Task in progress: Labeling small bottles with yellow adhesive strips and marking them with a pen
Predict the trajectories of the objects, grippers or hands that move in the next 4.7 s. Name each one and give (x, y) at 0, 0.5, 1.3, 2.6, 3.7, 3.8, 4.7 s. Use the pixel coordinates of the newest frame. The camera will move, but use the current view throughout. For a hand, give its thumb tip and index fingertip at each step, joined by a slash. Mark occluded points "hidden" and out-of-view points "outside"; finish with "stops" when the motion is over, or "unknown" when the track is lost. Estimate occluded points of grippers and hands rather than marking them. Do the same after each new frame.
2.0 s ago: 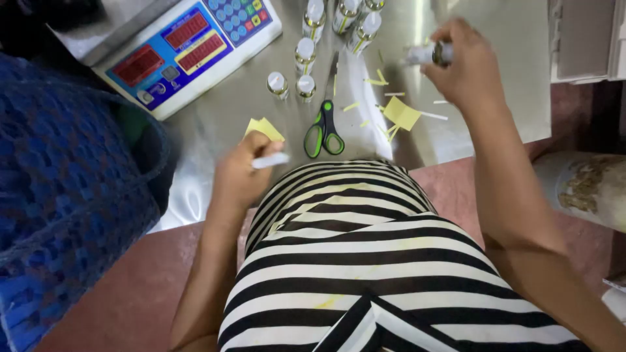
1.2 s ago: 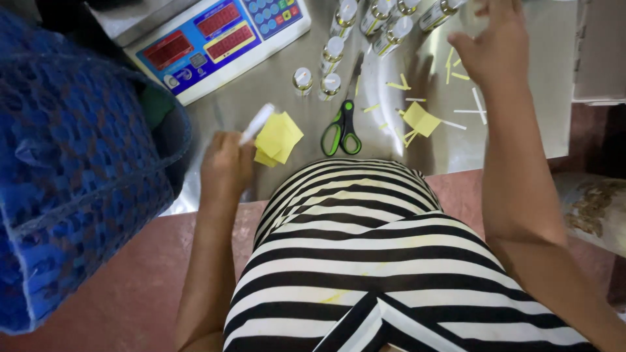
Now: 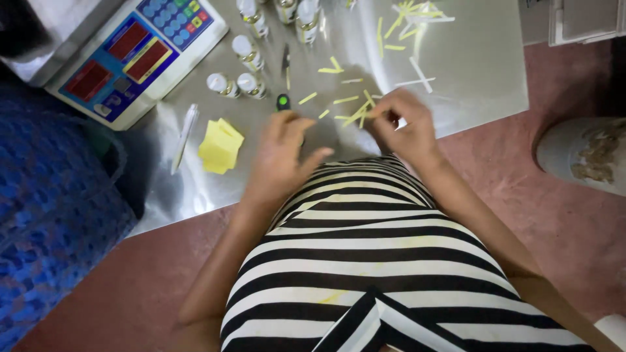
yellow adhesive sheet: (302, 118) (252, 135) hidden hidden hidden hidden hidden
bunch of yellow and white paper strips: (413, 18) (413, 18) (395, 34) (416, 48) (417, 46) (418, 44) (403, 58)
left hand: (329, 152)/(313, 123) (241, 140)/(243, 133) (381, 71)/(380, 67) (412, 57)/(431, 34) (408, 50)/(417, 25) (398, 48)/(407, 23) (394, 100)/(394, 99)
right hand: (371, 112)/(370, 114) (418, 81)/(421, 76) (446, 23)/(443, 18) (456, 26)/(465, 21) (452, 27)/(463, 24) (447, 31)/(463, 24) (439, 54)/(443, 48)

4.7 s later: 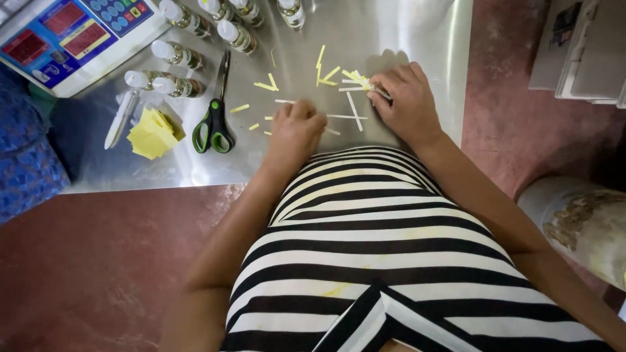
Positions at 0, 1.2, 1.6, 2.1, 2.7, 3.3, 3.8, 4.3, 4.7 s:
bunch of yellow and white paper strips: (360, 82) (355, 102) (355, 104) (353, 103) (353, 100) (352, 98) (358, 92) (397, 98) (417, 91)
left hand: (322, 126)/(322, 125) (281, 111)/(275, 104) (283, 109)/(274, 107) (283, 111)/(275, 108) (287, 112)/(281, 109) (297, 101)/(292, 98) (316, 123)/(325, 109) (375, 98)/(384, 88) (406, 93)/(409, 87)
right hand: (369, 93)/(373, 88) (367, 109)/(374, 106) (368, 110)/(377, 109) (366, 110)/(373, 110) (365, 105)/(372, 107) (368, 107)/(374, 108) (374, 100)/(379, 102) (417, 93)/(414, 93) (465, 87)/(474, 78)

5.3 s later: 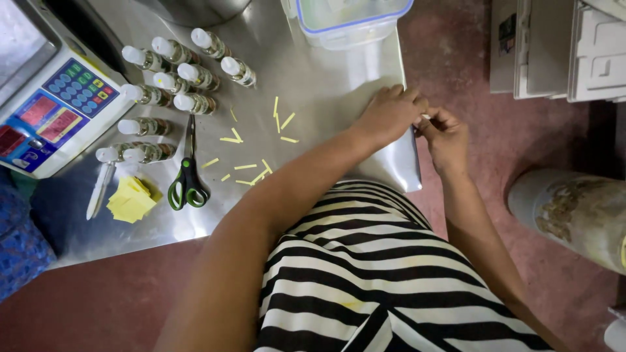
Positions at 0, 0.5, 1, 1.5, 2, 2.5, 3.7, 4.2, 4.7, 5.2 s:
bunch of yellow and white paper strips: (424, 117) (398, 123) (336, 128) (322, 140) (328, 137) (332, 146) (190, 196) (244, 167) (312, 144) (320, 143)
loose short yellow strips: (254, 174) (254, 174) (254, 174) (254, 174) (254, 174) (254, 174) (243, 182) (230, 173) stops
left hand: (422, 118)/(419, 108) (400, 126)/(392, 124) (332, 138)/(332, 139) (324, 139)/(328, 142) (328, 141)/(331, 143) (334, 149)/(338, 150) (192, 203)/(199, 198) (241, 176)/(248, 173) (316, 148)/(319, 150) (319, 146)/(317, 146)
right hand: (414, 116)/(416, 112) (398, 123)/(399, 115) (347, 126)/(338, 100) (321, 142)/(309, 119) (329, 140)/(327, 126) (334, 149)/(328, 135) (234, 185)/(219, 139) (276, 161)/(268, 144) (310, 148)/(307, 141) (318, 145)/(317, 142)

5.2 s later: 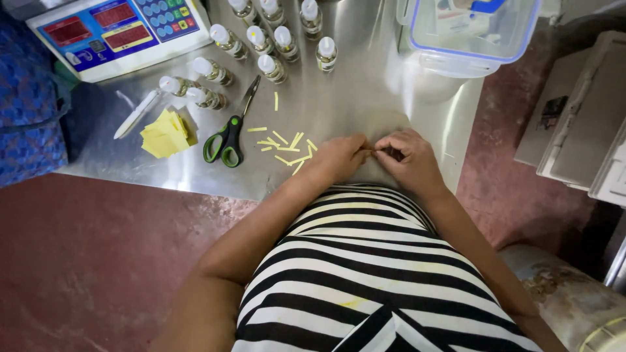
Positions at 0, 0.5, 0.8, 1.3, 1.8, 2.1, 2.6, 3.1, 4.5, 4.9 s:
bunch of yellow and white paper strips: (373, 151) (371, 151) (371, 143) (371, 138) (371, 144) (376, 145) (379, 147) (373, 143) (371, 142) (363, 147)
left hand: (369, 153)/(365, 152) (368, 153)/(364, 151) (298, 129)/(307, 117) (297, 165)/(289, 154) (307, 154)/(305, 149) (350, 151)/(350, 150) (364, 147)/(363, 142) (362, 136)/(357, 134) (359, 145)/(360, 143) (348, 143)/(347, 148)
right hand: (373, 153)/(374, 150) (377, 155)/(379, 150) (385, 149)/(387, 143) (384, 147)/(387, 141) (385, 144)/(387, 139) (399, 144)/(397, 138) (394, 151)/(397, 144) (394, 147)/(395, 142) (382, 146)/(380, 148) (368, 150)/(367, 150)

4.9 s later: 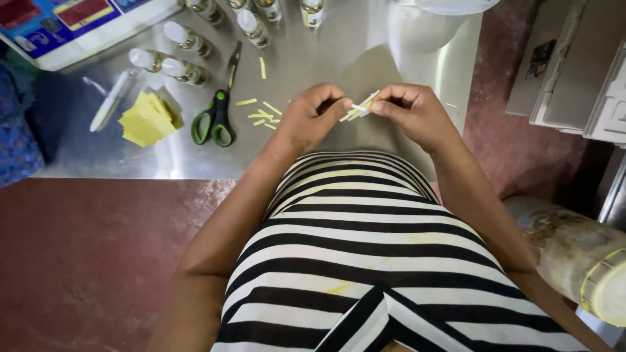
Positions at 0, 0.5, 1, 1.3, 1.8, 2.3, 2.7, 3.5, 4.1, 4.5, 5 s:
bunch of yellow and white paper strips: (361, 107) (378, 102) stops
single adhesive strip with white backing: hidden (304, 118) (287, 117) (279, 112) (273, 114) (263, 123) (264, 123) (260, 120) stops
left hand: (347, 101)/(346, 106) (296, 117)/(294, 125) (279, 119)/(280, 117) (274, 116)/(276, 114) (257, 106)/(261, 104) (261, 114)/(263, 114) (254, 120)/(257, 122) stops
right hand: (370, 105)/(369, 105) (313, 119)/(315, 116) (293, 115)/(295, 114) (282, 111)/(286, 106) (270, 119)/(276, 111) (261, 123)/(263, 121) (266, 122)/(268, 125) (260, 121)/(263, 123) (257, 120)/(257, 125) (258, 119)/(263, 126) (256, 119)/(263, 126)

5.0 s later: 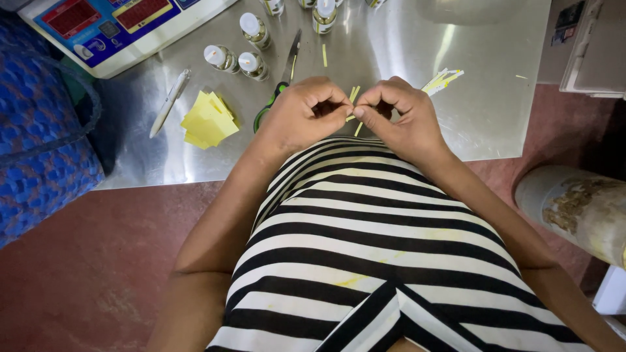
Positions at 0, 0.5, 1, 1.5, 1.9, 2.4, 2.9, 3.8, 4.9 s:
left hand: (348, 110)/(349, 106) (347, 110)/(349, 110) (348, 110)/(349, 109) (345, 109)/(347, 111) (344, 107)/(346, 110) (347, 103)/(346, 105) stops
right hand: (354, 108)/(361, 114) (353, 109)/(359, 115) (353, 111)/(357, 115) (351, 113)/(357, 115) (350, 111)/(356, 113) (352, 106)/(357, 108) (350, 106)/(354, 110) (353, 99)/(358, 105) (357, 96)/(365, 105)

